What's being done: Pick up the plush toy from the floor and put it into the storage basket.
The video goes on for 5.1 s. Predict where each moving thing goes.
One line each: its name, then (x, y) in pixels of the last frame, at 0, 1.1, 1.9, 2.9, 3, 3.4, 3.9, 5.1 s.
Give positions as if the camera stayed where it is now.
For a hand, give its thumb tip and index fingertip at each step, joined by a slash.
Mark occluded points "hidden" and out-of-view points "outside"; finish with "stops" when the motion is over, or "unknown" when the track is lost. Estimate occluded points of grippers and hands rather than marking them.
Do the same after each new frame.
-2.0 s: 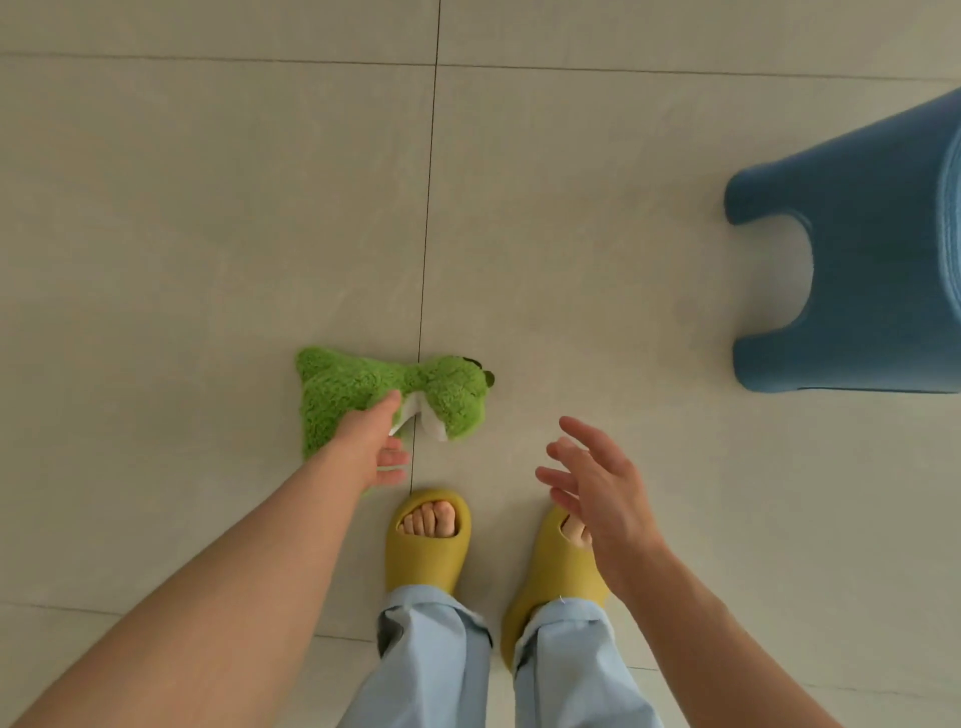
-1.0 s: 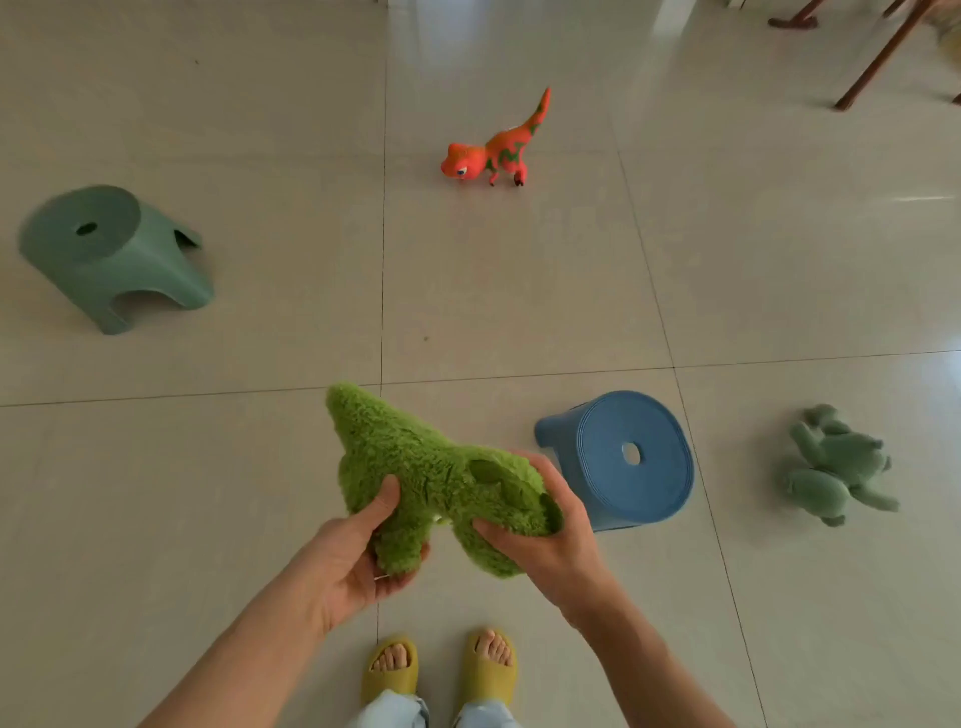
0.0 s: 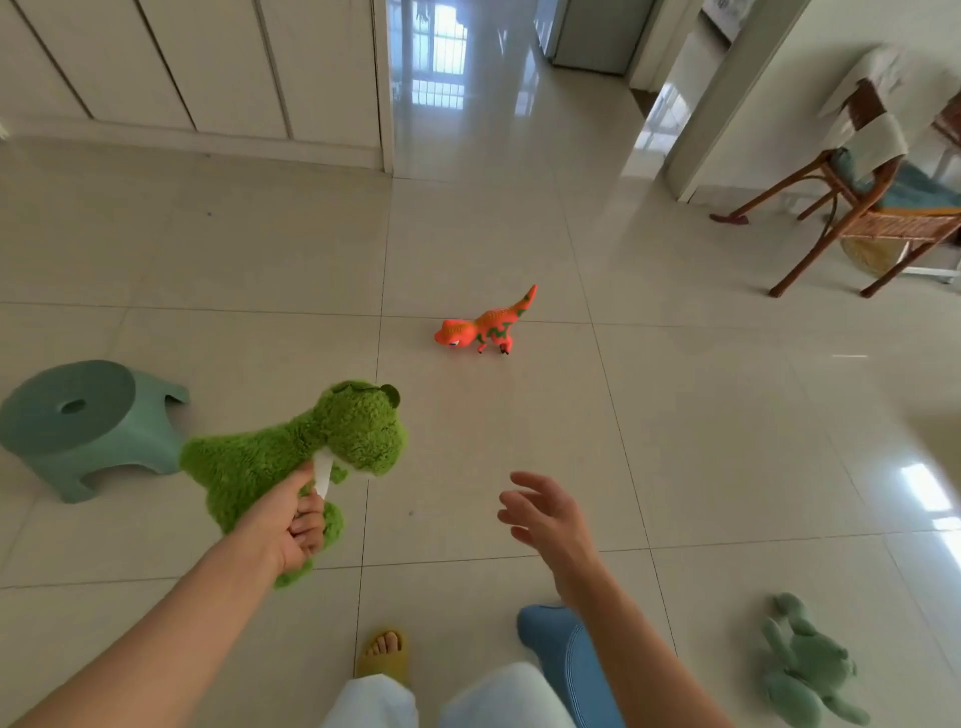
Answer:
fuzzy green plush dinosaur: (278, 462) (446, 258) hidden (496, 269) (514, 263) (577, 270) (686, 326) (904, 492)
orange toy dinosaur with green stripes: (490, 326) (490, 326) (490, 326) (541, 283) (555, 278) (597, 313) (685, 382) (852, 532)
left hand: (316, 461)/(302, 498) (474, 247)/(476, 247) unknown
right hand: (503, 494)/(504, 477) (595, 247)/(595, 251) (534, 276)/(535, 275) (554, 262)/(555, 269) (564, 254)/(565, 260) (617, 280)/(614, 285) (730, 350)/(718, 355) (885, 599)/(881, 591)

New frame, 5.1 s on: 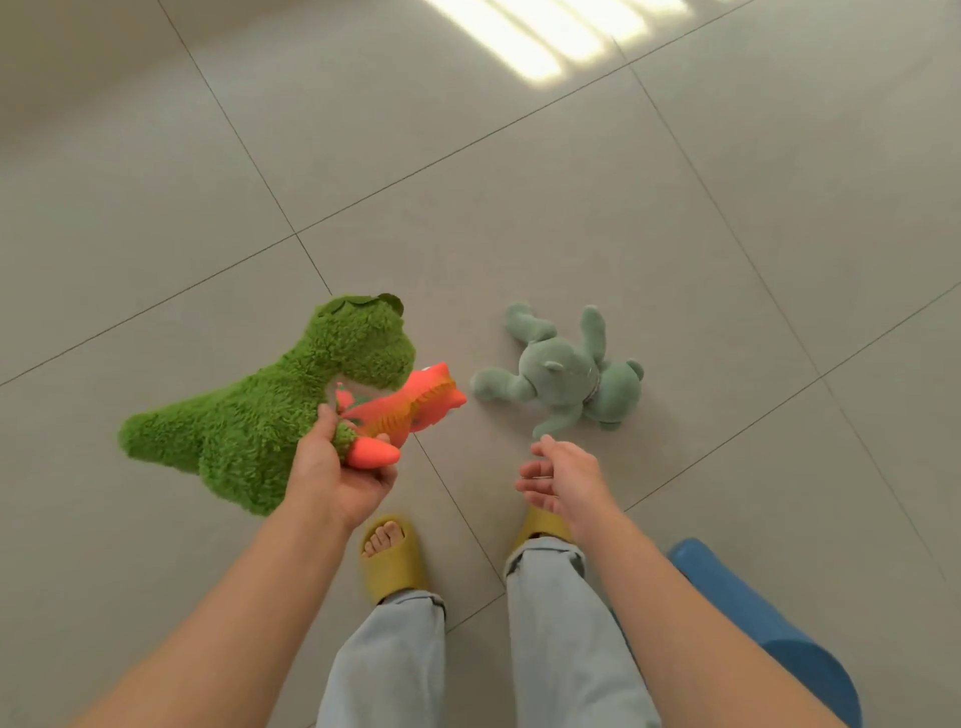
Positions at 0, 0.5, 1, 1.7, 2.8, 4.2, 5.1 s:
fuzzy green plush dinosaur: (278, 413) (321, 364) (346, 351) outside hidden hidden hidden
orange toy dinosaur with green stripes: (387, 417) (397, 393) (419, 384) (637, 235) outside outside outside
pale green plush bear: (560, 372) (560, 372) (559, 375) outside outside outside outside
left hand: (329, 396)/(361, 414) (344, 366)/(373, 382) (379, 347)/(405, 365) (585, 29)/(657, 162) unknown
right hand: (539, 445)/(530, 453) (560, 356)/(554, 379) (581, 376)/(580, 378) outside unknown

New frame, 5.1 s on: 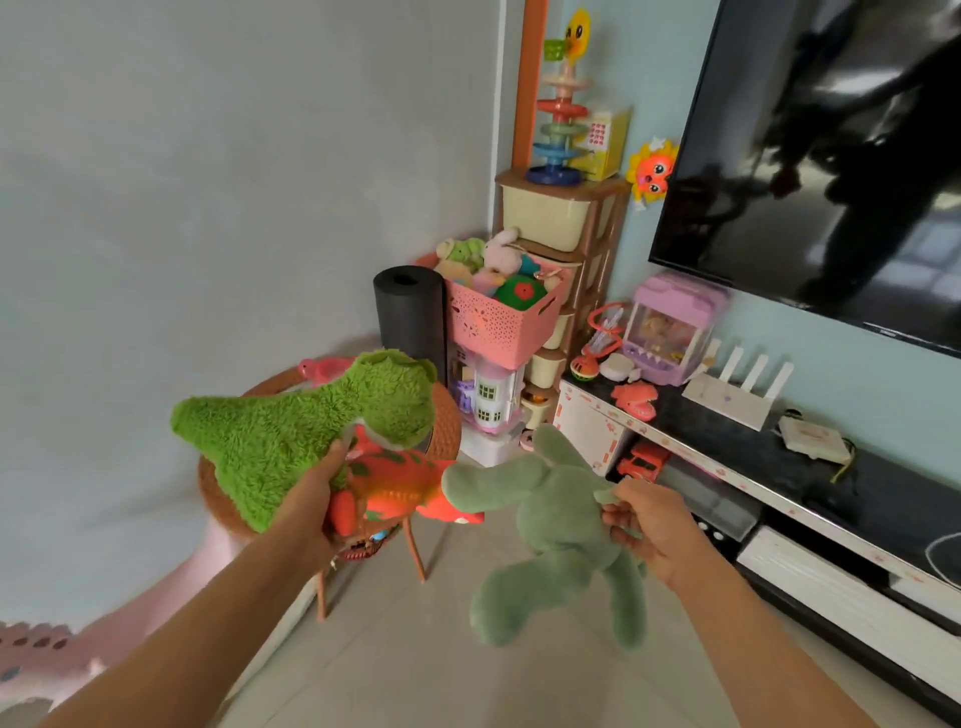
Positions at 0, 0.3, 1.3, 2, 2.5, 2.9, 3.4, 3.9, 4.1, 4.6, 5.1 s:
fuzzy green plush dinosaur: (297, 431) (389, 315) (421, 167) (400, 195) (393, 200) (387, 198) (400, 194) (401, 192) (398, 194) (401, 190) (408, 164)
orange toy dinosaur with green stripes: (393, 485) (456, 370) (458, 204) (435, 227) (430, 229) (426, 228) (437, 222) (436, 221) (434, 223) (436, 222) (444, 207)
pale green plush bear: (562, 515) (600, 389) (522, 251) (479, 308) (486, 316) (477, 279) (501, 260) (505, 266) (508, 268) (507, 291) (505, 298)
left hand: (350, 437)/(364, 456) (427, 325)/(435, 350) (446, 172)/(457, 184) (432, 195)/(446, 210) (424, 200)/(439, 215) (418, 196)/(431, 209) (428, 195)/(446, 203) (427, 192)/(447, 202) (425, 194)/(445, 204) (427, 190)/(448, 201) (438, 168)/(448, 181)
right hand: (597, 498)/(602, 495) (627, 368)/(629, 363) (548, 224)/(544, 221) (505, 302)/(469, 273) (496, 314)/(452, 293) (485, 267)/(483, 255) (504, 265)/(511, 241) (513, 242)/(501, 235) (516, 245)/(501, 242) (513, 266)/(497, 263) (519, 275)/(503, 269)

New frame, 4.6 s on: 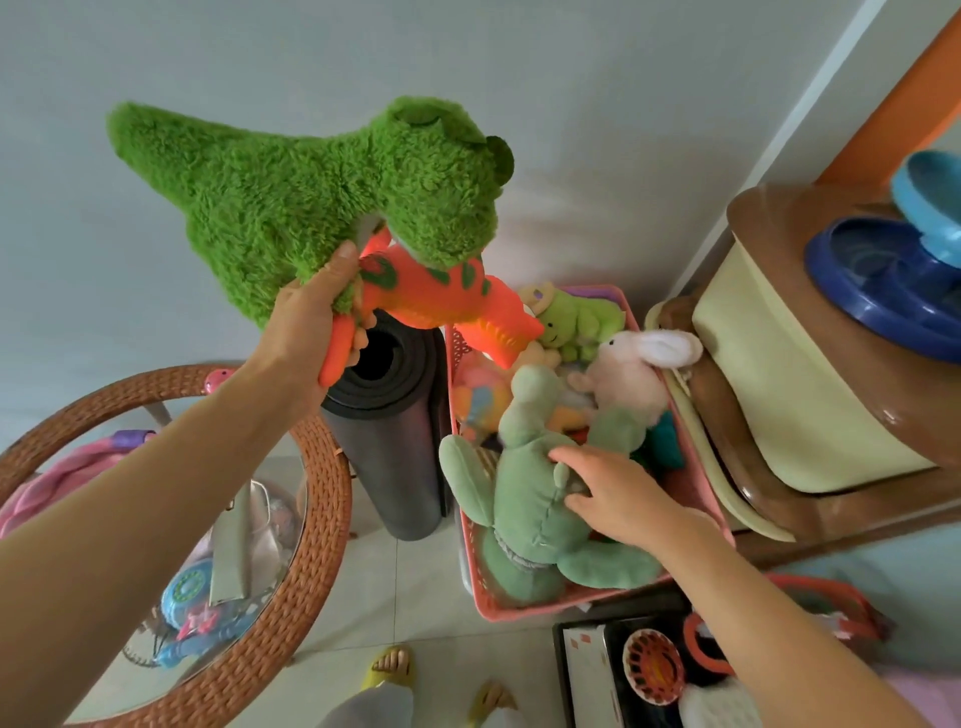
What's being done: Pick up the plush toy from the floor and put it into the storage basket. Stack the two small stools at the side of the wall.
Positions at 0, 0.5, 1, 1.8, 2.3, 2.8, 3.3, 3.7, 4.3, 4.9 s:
fuzzy green plush dinosaur: (300, 203) (350, 129) (556, 190) (670, 185) (539, 246) (550, 287) (550, 287) (550, 287) hidden hidden
orange toy dinosaur with green stripes: (426, 296) (465, 267) (645, 347) (589, 389) (589, 389) (593, 387) (582, 382) (615, 410) hidden hidden
left hand: (351, 239)/(368, 307) (394, 184)/(409, 239) (573, 237)/(529, 293) (680, 237)/(642, 287) (521, 275)/(469, 170) (529, 347)/(546, 351) (517, 337)/(529, 310) (283, 467)/(298, 421) outside unknown
right hand: (560, 489)/(540, 446) (570, 509)/(556, 458) (718, 499)/(776, 441) (639, 341)/(717, 207) (646, 237)/(608, 175) (674, 355)/(648, 311) (631, 375)/(605, 326) (462, 428)/(411, 391) outside unknown

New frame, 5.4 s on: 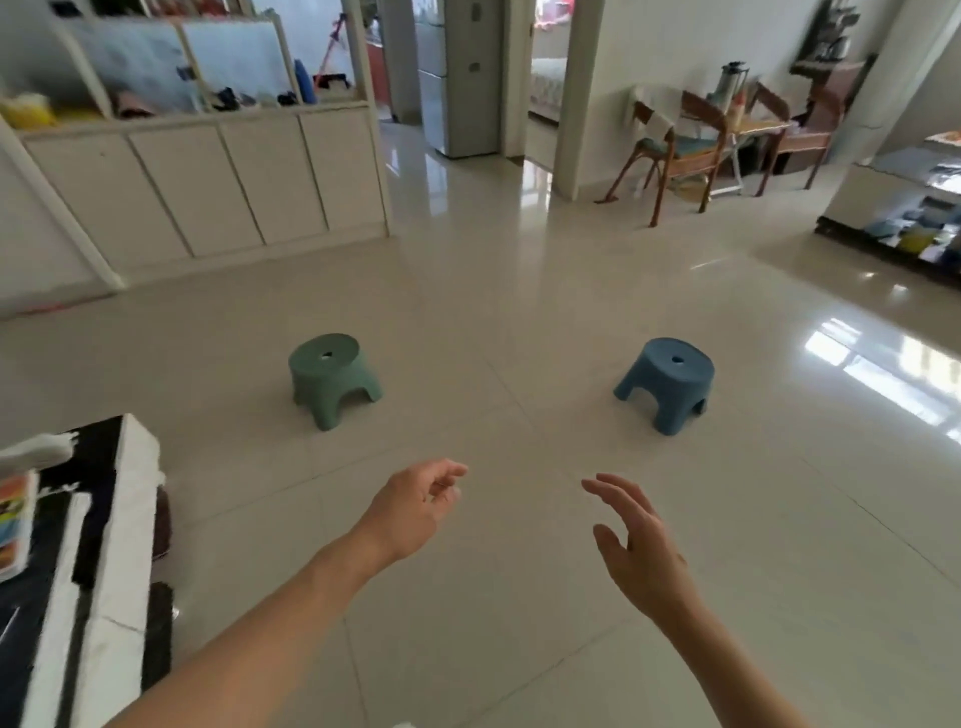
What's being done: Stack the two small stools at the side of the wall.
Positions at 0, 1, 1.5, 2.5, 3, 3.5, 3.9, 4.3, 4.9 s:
small green plastic stool: (332, 375) (332, 375) (332, 375) (332, 375) (329, 368) (378, 334) (465, 295) (549, 264) (606, 271)
left hand: (454, 489)/(465, 471) (311, 287)/(315, 281) (322, 261)/(318, 259) (340, 364)/(330, 345) (352, 351)/(343, 327) (405, 318)/(400, 291) (494, 283)/(495, 254) (575, 254)/(580, 224) (635, 256)/(640, 237)
right hand: (598, 528)/(577, 483) (402, 288)/(390, 272) (384, 247)/(377, 236) (373, 333)/(373, 326) (385, 326)/(386, 320) (440, 309)/(446, 304) (553, 292)/(563, 288) (611, 270)/(622, 265) (675, 278)/(686, 281)

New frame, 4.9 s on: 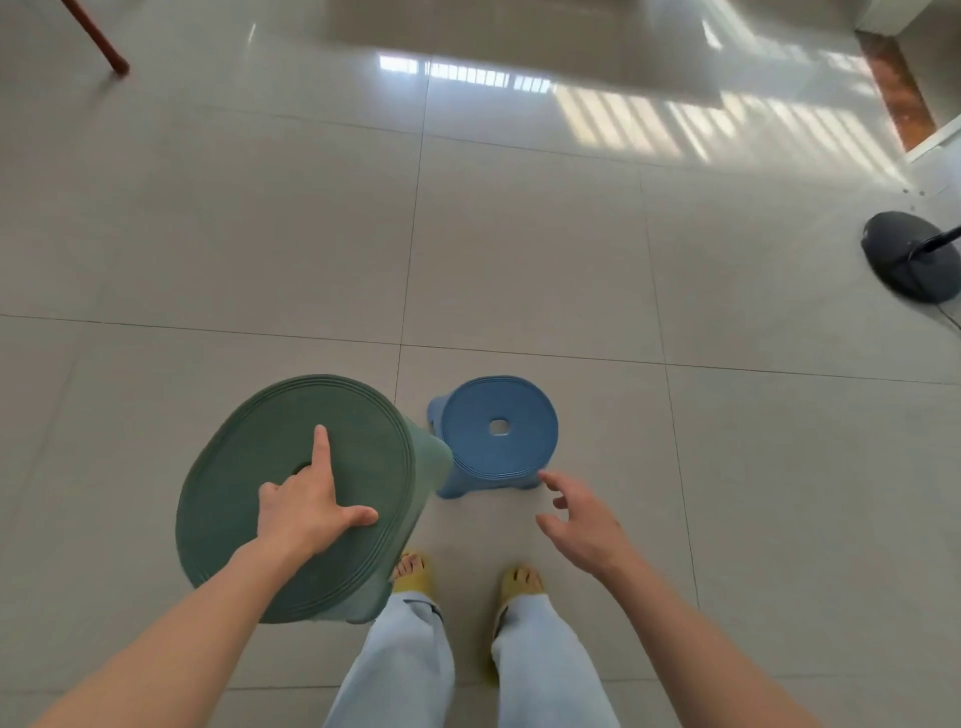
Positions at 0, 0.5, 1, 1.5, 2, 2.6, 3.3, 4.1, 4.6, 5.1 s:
small green plastic stool: (305, 492) (307, 482) (317, 493) (320, 443) (379, 352) (650, 374) outside outside outside outside
small blue plastic stool: (495, 432) (495, 432) (504, 445) (584, 442) (703, 492) (873, 586) outside outside outside outside
left hand: (378, 498)/(315, 412) (381, 467)/(321, 417) (386, 471)/(325, 432) (401, 440)/(333, 372) (469, 383)/(420, 264) (816, 392)/(783, 298) outside outside outside outside
right hand: (539, 512)/(537, 467) (498, 442)/(495, 420) (505, 445)/(491, 401) (565, 444)/(582, 377) (740, 499)/(783, 480) outside outside outside outside outside

